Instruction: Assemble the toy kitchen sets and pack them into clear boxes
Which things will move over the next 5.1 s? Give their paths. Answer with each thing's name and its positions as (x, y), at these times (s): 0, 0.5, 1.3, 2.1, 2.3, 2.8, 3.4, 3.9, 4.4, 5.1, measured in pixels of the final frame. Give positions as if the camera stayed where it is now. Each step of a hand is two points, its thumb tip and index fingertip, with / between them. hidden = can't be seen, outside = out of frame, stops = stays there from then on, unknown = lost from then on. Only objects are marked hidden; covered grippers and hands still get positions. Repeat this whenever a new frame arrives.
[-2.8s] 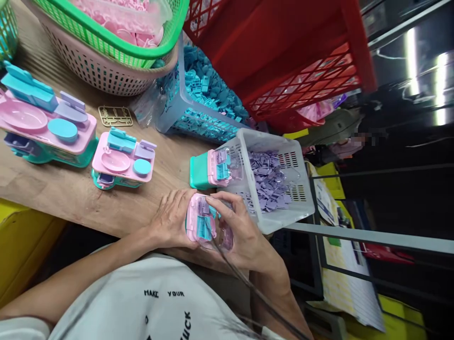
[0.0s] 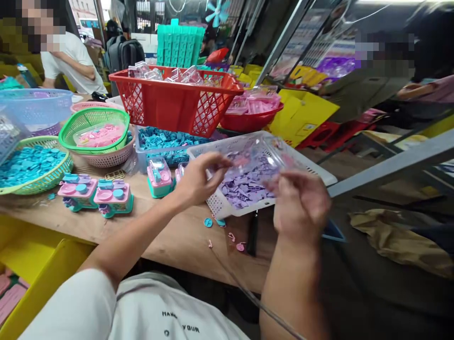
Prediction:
pink and teal toy kitchen: (113, 197) (113, 197) (129, 205) (136, 206) (141, 206) (148, 215) (150, 217) (153, 218) (153, 219) (154, 221)
clear plastic cover: (240, 165) (157, 222) (162, 225) (166, 230) (171, 225) (153, 213) (153, 213) (152, 215) stops
clear plastic cover: (268, 161) (195, 224) (191, 220) hidden hidden hidden hidden hidden hidden hidden
left hand: (221, 172)/(227, 173) (146, 222)/(146, 217) (126, 223)/(113, 202) (134, 224)/(129, 189) (140, 224)/(139, 189) (163, 235)/(145, 199) (162, 234)/(148, 201) (165, 238)/(149, 200) stops
right hand: (271, 183)/(265, 168) (200, 234)/(210, 217) (157, 237)/(159, 208) (174, 248)/(157, 215) (167, 246)/(160, 206) (151, 229)/(132, 194) (152, 233)/(135, 197) (155, 233)/(133, 198) (155, 231)/(130, 199) (152, 235)/(129, 200)

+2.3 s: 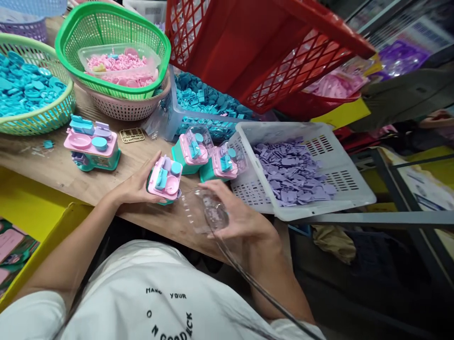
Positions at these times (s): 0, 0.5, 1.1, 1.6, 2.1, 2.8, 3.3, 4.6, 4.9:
pink and teal toy kitchen: (165, 178) (180, 194) (181, 197) (183, 197) (183, 198) (184, 201) (185, 201) (156, 141) (156, 141)
pink and teal toy kitchen: (92, 144) (92, 144) (92, 144) (92, 144) (92, 144) (92, 144) (92, 144) (93, 144) (140, 174)
clear plastic cover: (206, 210) (189, 194) (191, 195) (190, 196) (190, 197) (189, 200) (189, 198) (159, 130) (159, 130)
left hand: (164, 201)/(165, 157) (190, 217)/(174, 172) (190, 216)/(176, 174) (192, 220)/(175, 173) (191, 219)/(176, 175) (190, 221)/(179, 177) (190, 221)/(178, 177) (84, 137)/(75, 128) (123, 176)/(100, 148)
right hand: (203, 235)/(194, 185) (184, 212)/(172, 167) (182, 216)/(171, 171) (186, 216)/(168, 171) (187, 214)/(162, 172) (184, 218)/(164, 174) (184, 217)/(160, 174) (183, 209)/(194, 180) (186, 231)/(186, 187)

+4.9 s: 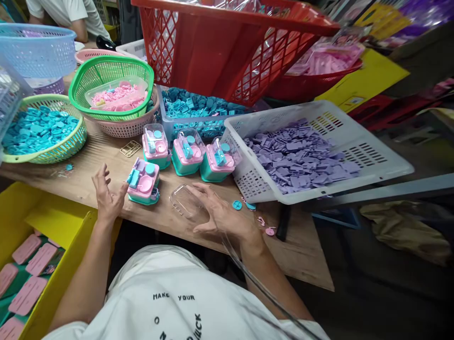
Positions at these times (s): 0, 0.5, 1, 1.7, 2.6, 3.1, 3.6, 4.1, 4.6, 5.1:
pink and teal toy kitchen: (143, 181) (167, 192) (191, 195) (191, 195) (192, 198) stops
clear plastic cover: (185, 203) (204, 215) (193, 194) (185, 189) (185, 194) (190, 195) (189, 196) (188, 196) (191, 197) (185, 195)
left hand: (128, 184)/(109, 165) (172, 216)/(154, 174) (208, 216)/(179, 174) (209, 215)/(179, 176) (206, 212)/(183, 177) (208, 218)/(184, 177) (205, 216)/(186, 179) stops
right hand: (192, 230)/(185, 187) (208, 238)/(198, 198) (192, 211)/(177, 173) (190, 212)/(172, 174) (192, 213)/(171, 177) (199, 214)/(174, 181) (197, 212)/(171, 183) (197, 213)/(169, 183) (201, 215)/(175, 183) (196, 211)/(167, 186)

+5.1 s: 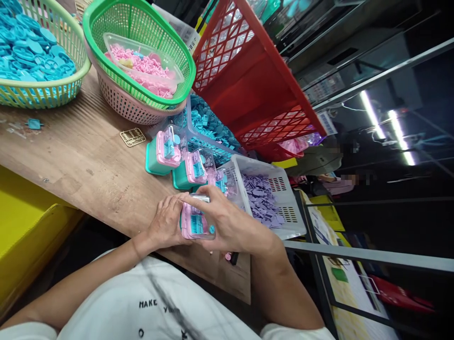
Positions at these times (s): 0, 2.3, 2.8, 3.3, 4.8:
pink and teal toy kitchen: (194, 219) (194, 229) (200, 196) stops
clear plastic cover: (203, 219) (207, 226) (210, 191) stops
left hand: (199, 240)/(191, 196) (209, 277)/(211, 252) (222, 264)/(251, 251) outside (180, 313)/(181, 313)
right hand: (201, 236)/(179, 200) (247, 313)/(284, 290) (216, 238)/(238, 229) (218, 332)/(228, 334) (173, 304)/(175, 302)

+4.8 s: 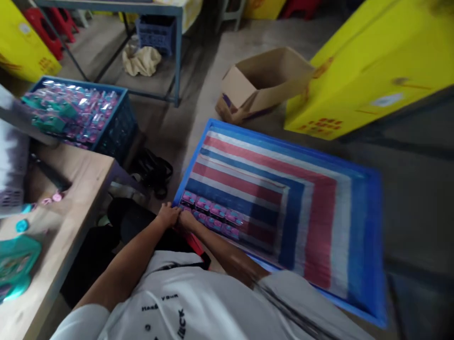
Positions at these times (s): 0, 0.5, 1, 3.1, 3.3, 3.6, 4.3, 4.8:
pink and teal toy kitchen: (14, 267) (14, 267) (14, 267) hidden hidden (160, 200) (172, 198) (186, 187)
toy kitchen with clear cover: outside outside outside (168, 161) (200, 160) (187, 171) (183, 182) (183, 168)
clear plastic cover: outside outside outside hidden hidden (158, 197) (169, 194) (184, 183)
blue crate with striped lining: (280, 212) (264, 203) (210, 177) (260, 191) stops
left hand: (175, 217)/(180, 210) (168, 211)/(170, 204) (145, 227)/(143, 222) unknown

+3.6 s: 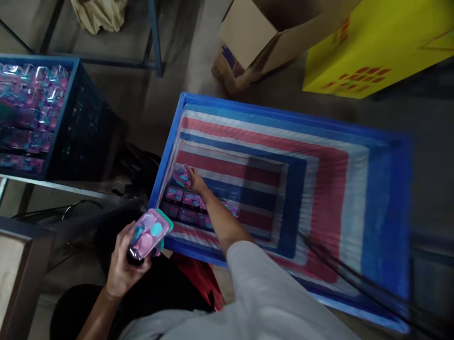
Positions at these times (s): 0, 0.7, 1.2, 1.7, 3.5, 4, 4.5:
pink and teal toy kitchen: (150, 234) (166, 229) (183, 203) (187, 215) (201, 191) hidden hidden
clear plastic cover: (145, 237) (161, 232) (181, 203) (186, 212) (200, 188) hidden hidden
left hand: (147, 251)/(134, 229) (155, 240)/(148, 214) (175, 213)/(174, 189) (179, 218)/(179, 192) (176, 220)/(181, 219) unknown
right hand: (186, 185)/(185, 166) (178, 185)/(180, 180) (191, 180)/(188, 180) (192, 220)/(183, 196) (200, 184)/(204, 185) unknown

